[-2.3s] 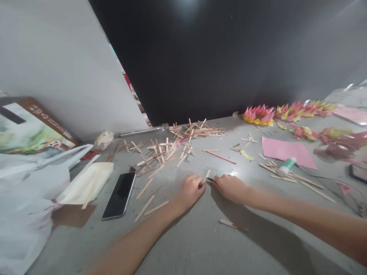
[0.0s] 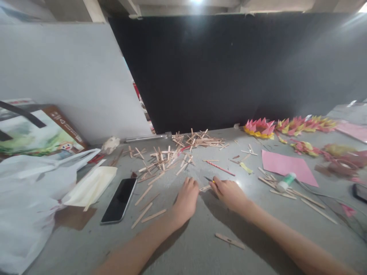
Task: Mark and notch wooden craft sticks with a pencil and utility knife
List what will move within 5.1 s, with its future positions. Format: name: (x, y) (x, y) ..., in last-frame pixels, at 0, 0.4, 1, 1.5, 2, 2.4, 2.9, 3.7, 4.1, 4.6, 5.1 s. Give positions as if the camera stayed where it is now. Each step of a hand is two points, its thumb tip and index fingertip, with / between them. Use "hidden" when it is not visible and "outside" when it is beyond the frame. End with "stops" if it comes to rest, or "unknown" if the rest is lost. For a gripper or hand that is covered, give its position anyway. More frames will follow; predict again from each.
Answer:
short wooden craft stick: (204, 189) (201, 170) (206, 172) (206, 173) (206, 173) (207, 172) (203, 171) (196, 169) stops
yellow and black utility knife: (213, 182) (214, 179) (215, 179) (215, 179) (216, 178) (216, 178) (224, 173) (221, 164) (217, 167) (220, 164) (219, 171)
left hand: (195, 192)/(199, 194) (202, 175)/(204, 180) (208, 177)/(206, 186) (207, 177)/(207, 186) (206, 176)/(207, 187) (206, 177)/(207, 187) (204, 175)/(205, 186) (198, 171)/(201, 180) stops
right hand: (211, 184)/(215, 186) (216, 180)/(207, 174) (217, 178)/(209, 176) (217, 178)/(209, 177) (217, 176)/(209, 176) (216, 176)/(208, 176) (225, 173)/(218, 173) (219, 171)/(218, 159) (218, 174)/(214, 166) (220, 170)/(217, 169) (219, 174)/(215, 171)

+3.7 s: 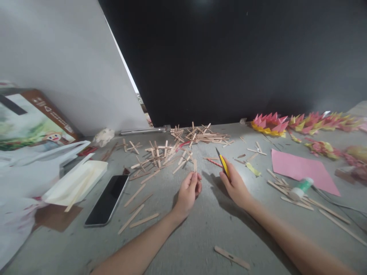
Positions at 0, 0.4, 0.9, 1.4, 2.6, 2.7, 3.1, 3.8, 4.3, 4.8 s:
short wooden craft stick: (195, 169) (195, 169) (196, 169) (197, 169) (203, 172) (205, 173) (203, 172) stops
yellow and black utility knife: (224, 164) (219, 167) (223, 164) (221, 172) (218, 175) stops
left hand: (197, 172)/(200, 181) (198, 171)/(200, 181) (197, 172)/(200, 181) (199, 173)/(201, 182) (204, 177)/(206, 187) (205, 178)/(206, 188) (203, 177)/(204, 187) stops
right hand: (222, 173)/(221, 158) (220, 176)/(215, 165) (223, 171)/(219, 170) (222, 175)/(217, 172) (222, 176)/(213, 173) stops

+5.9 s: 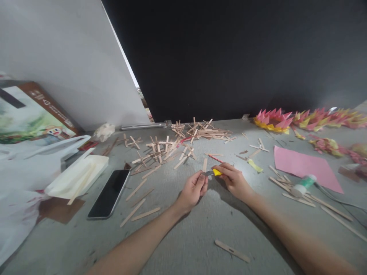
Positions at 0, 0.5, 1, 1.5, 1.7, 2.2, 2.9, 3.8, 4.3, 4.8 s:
yellow and black utility knife: (217, 172) (217, 171) (218, 171) (219, 169) (218, 170) (220, 171) (220, 172) (218, 173) (225, 168) (220, 171)
left hand: (205, 174)/(205, 184) (203, 172)/(205, 181) (205, 174)/(206, 183) (207, 175)/(208, 181) (208, 174)/(211, 179) (208, 176)/(207, 187) (210, 179)/(208, 191) (211, 181)/(207, 192) (207, 178)/(208, 190) (208, 178)/(208, 190)
right hand: (220, 174)/(211, 170) (220, 173)/(211, 169) (222, 173)/(212, 170) (224, 172)/(214, 169) (223, 172)/(214, 170) (226, 174)/(215, 171) (227, 176)/(216, 172) (227, 178)/(214, 174) (230, 173)/(220, 169) (228, 176)/(216, 172)

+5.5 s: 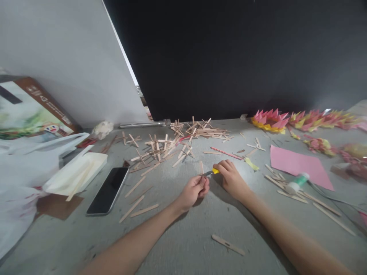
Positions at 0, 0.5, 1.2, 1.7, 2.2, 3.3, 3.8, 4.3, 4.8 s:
short wooden craft stick: (202, 170) (202, 170) (203, 170) (203, 171) (205, 170) (196, 165) (200, 166) (199, 150) (201, 152)
yellow and black utility knife: (216, 171) (216, 172) (216, 172) (215, 171) (217, 172) (224, 164) (219, 168) (209, 155) (209, 158)
left hand: (207, 177)/(205, 188) (208, 178)/(206, 190) (207, 178)/(206, 189) (207, 177)/(206, 189) (207, 179)/(206, 190) (201, 170)/(199, 176) (202, 171)/(202, 176) (201, 155)/(199, 161) (203, 158)/(202, 162)
right hand: (224, 175)/(212, 171) (225, 176)/(212, 172) (225, 175)/(212, 172) (224, 176)/(212, 172) (221, 174)/(211, 173) (225, 168)/(219, 171) (217, 168)/(212, 170) (209, 157)/(202, 154) (209, 159)/(201, 159)

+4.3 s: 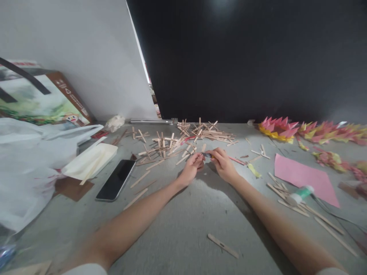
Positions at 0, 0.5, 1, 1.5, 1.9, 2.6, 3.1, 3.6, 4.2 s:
left hand: (204, 156)/(202, 161) (207, 159)/(204, 163) (206, 159)/(205, 164) (206, 159)/(206, 165) stops
right hand: (212, 158)/(206, 155) (212, 161)/(204, 160) (212, 160)/(206, 161) (212, 160)/(206, 160) (212, 160)/(207, 162) stops

